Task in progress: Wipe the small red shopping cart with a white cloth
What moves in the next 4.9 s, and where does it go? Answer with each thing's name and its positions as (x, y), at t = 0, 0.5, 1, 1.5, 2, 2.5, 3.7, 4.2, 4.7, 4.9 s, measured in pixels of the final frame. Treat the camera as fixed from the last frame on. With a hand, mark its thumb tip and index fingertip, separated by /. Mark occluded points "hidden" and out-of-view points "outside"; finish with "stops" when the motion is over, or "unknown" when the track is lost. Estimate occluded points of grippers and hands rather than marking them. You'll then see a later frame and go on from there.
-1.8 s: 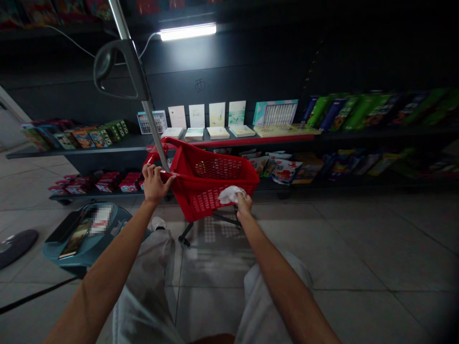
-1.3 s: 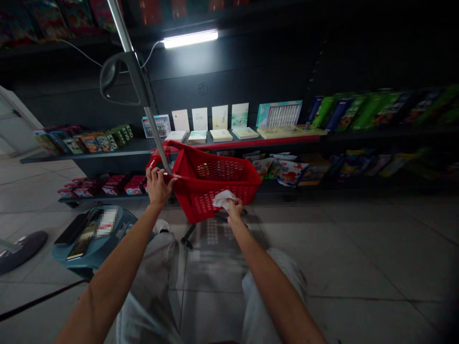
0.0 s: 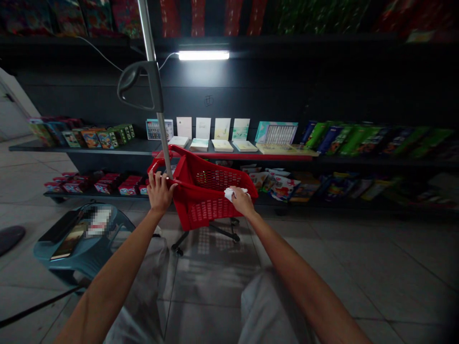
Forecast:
small red shopping cart: (208, 188) (208, 189) (208, 193) (203, 194) (205, 197) (204, 197) hidden hidden (198, 201) (199, 202)
white cloth: (231, 193) (248, 198) (249, 206) (233, 215) (229, 225) (213, 235) (204, 236) (223, 226) (203, 240) (179, 239)
left hand: (177, 184)/(167, 175) (176, 185)/(167, 176) (172, 184)/(165, 174) (202, 202)/(182, 196) (207, 203)/(185, 198) (190, 201)/(177, 192) unknown
right hand: (233, 194)/(229, 188) (250, 199)/(246, 193) (252, 208)/(248, 201) (238, 216)/(234, 210) (232, 226)/(230, 221) (220, 233)/(213, 226) (217, 239)/(203, 230) (228, 227)/(221, 224) (210, 237)/(203, 235) (185, 236)/(179, 230)

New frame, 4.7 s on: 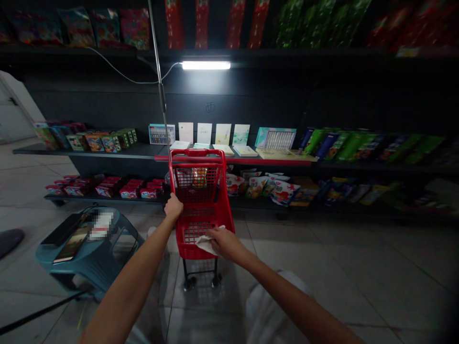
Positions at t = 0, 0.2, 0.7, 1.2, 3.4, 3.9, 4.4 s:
small red shopping cart: (201, 204) (201, 206) (204, 207) (206, 207) (204, 207) (205, 209) (207, 212)
white cloth: (206, 244) (182, 243) (186, 202) (184, 223) (185, 236) (186, 241) (200, 210)
left hand: (180, 203)/(176, 198) (179, 200)/(176, 199) (179, 192)/(179, 199) (182, 195)/(180, 199) (181, 198)/(179, 199) (181, 199)/(179, 201) (182, 203)/(180, 206)
right hand: (213, 240)/(206, 239) (188, 239)/(182, 234) (187, 200)/(185, 197) (186, 224)/(184, 220) (190, 243)/(189, 244) (191, 248)/(190, 246) (192, 210)/(194, 207)

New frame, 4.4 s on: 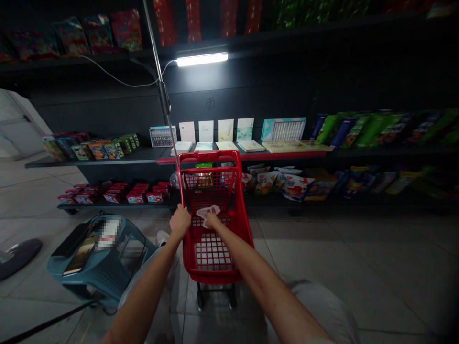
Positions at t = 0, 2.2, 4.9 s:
white cloth: (207, 213) (203, 201) (205, 238)
left hand: (186, 208)/(184, 210) (191, 194)/(183, 175) (187, 193)/(181, 174)
right hand: (198, 214)/(200, 210) (207, 203)/(204, 199) (207, 227)/(210, 223)

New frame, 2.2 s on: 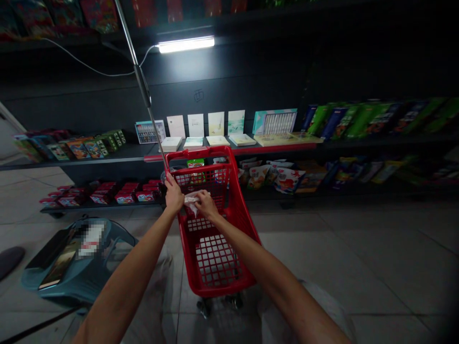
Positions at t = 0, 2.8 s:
white cloth: (191, 201) (196, 239)
right hand: (196, 202)/(193, 198) (198, 227)/(201, 222)

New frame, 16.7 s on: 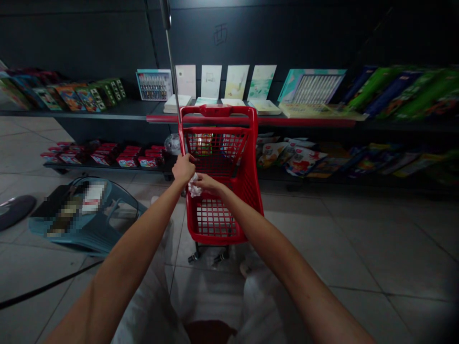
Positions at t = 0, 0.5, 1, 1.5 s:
white cloth: (194, 186) (197, 190) (199, 194) (201, 199)

